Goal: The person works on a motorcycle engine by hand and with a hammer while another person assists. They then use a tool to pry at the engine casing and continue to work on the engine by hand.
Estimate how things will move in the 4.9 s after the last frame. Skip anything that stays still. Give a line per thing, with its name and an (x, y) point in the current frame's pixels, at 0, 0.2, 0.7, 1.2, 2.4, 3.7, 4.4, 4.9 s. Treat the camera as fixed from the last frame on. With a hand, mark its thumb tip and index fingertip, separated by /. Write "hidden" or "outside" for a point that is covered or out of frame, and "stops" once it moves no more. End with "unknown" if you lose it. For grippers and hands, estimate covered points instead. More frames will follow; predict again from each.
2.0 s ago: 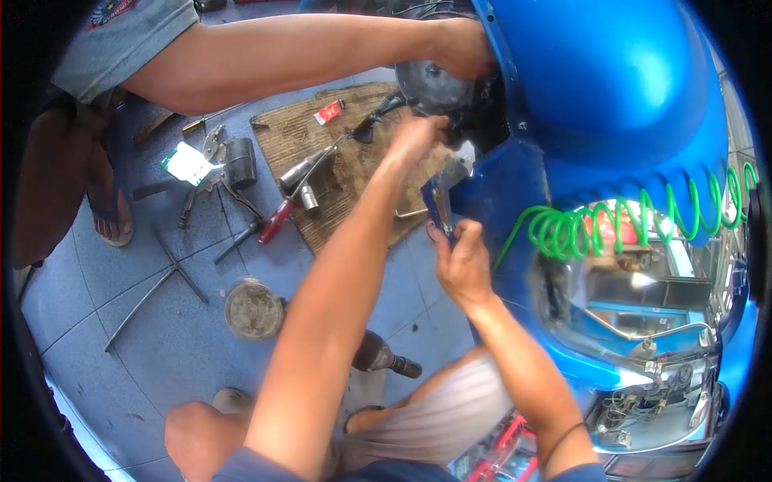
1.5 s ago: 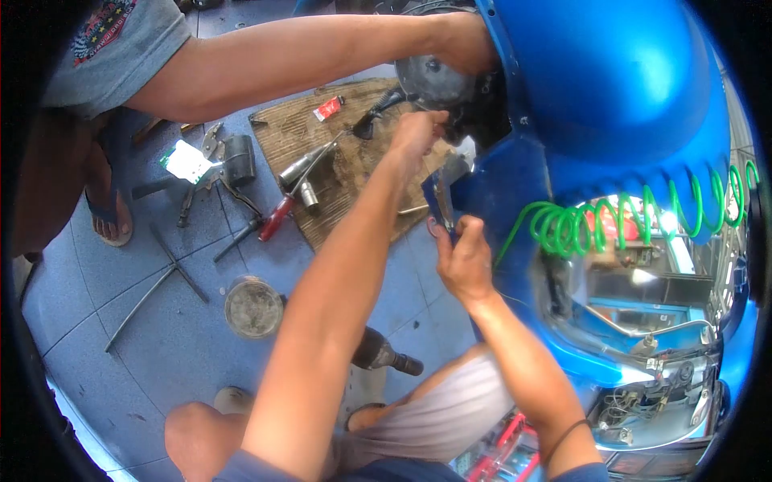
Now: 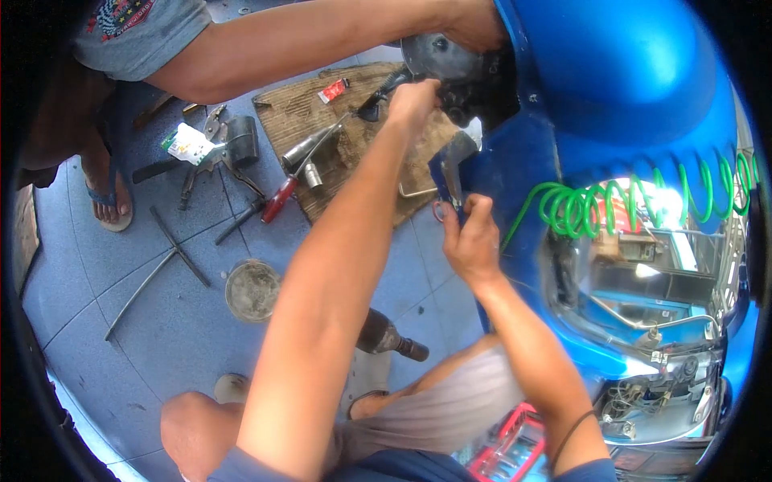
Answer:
left hand: (436, 82)/(437, 100) (437, 85)/(436, 98) (421, 73)/(424, 93) (418, 68)/(416, 92) (415, 68)/(417, 95) (453, 87)/(460, 109) (447, 93)/(445, 107) (459, 83)/(443, 109)

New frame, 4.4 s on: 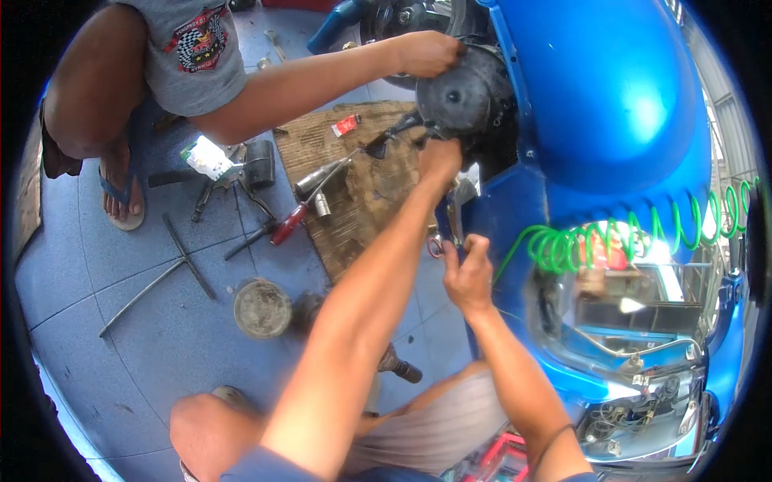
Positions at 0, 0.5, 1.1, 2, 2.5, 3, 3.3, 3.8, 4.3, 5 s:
left hand: (453, 141)/(450, 153) (466, 134)/(449, 154) (484, 163)/(459, 165) (477, 165)/(455, 163) stops

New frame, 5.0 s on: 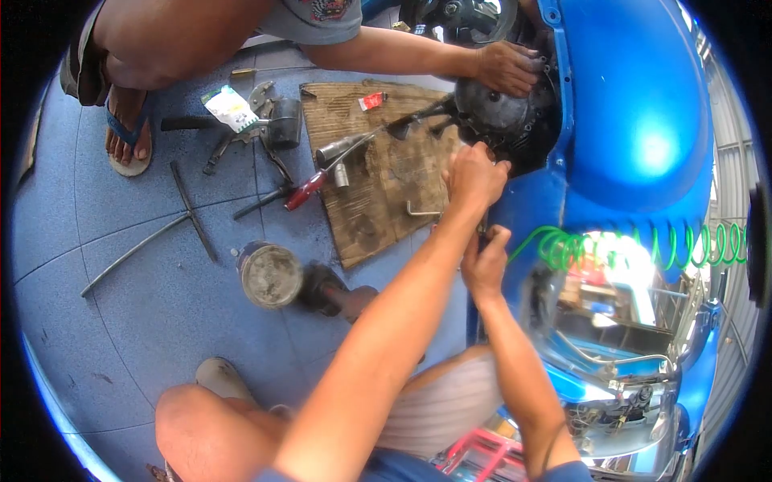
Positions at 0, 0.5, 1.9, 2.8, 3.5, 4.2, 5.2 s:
blue scooter side panel: (489, 212) (488, 212) (490, 212) (493, 192) stops
left hand: (507, 165)/(486, 159) (507, 164)/(486, 159) (509, 163)/(486, 160) (498, 202)/(475, 178) stops

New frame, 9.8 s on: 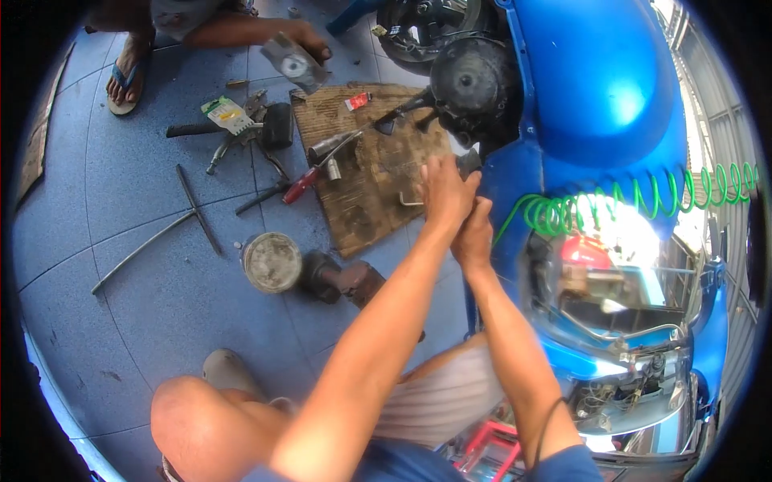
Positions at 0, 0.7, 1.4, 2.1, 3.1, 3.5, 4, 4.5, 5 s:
blue scooter side panel: (470, 167) (478, 190) (480, 192) (490, 193) (470, 188) (466, 187) (464, 174) (468, 173) (471, 178)
left hand: (479, 177)/(452, 159) (501, 97)/(498, 64) (509, 93)/(507, 59) (511, 93)/(509, 65) (506, 95)/(507, 66) (499, 103)/(502, 71) (449, 86)/(426, 64) (457, 106)/(436, 97) (474, 161)/(455, 144)

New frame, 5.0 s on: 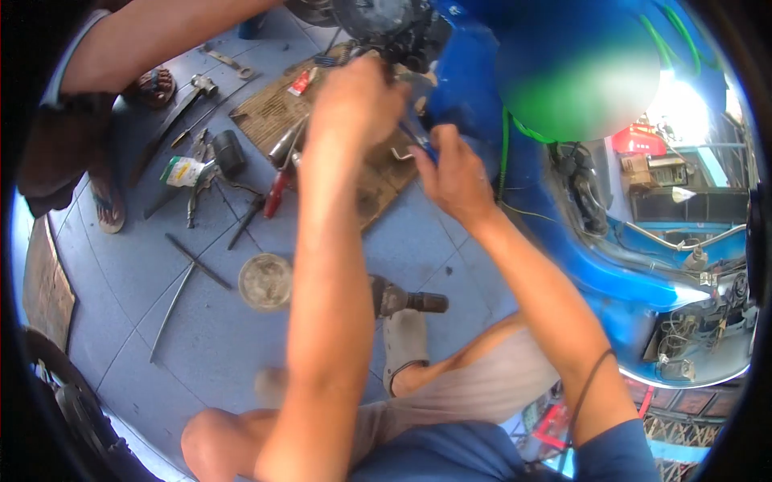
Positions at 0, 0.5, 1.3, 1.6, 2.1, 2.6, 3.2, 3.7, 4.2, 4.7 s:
blue scooter side panel: (416, 108) (419, 97) stops
left hand: (402, 88)/(376, 79) (421, 125)/(382, 92) (445, 136)/(391, 80) stops

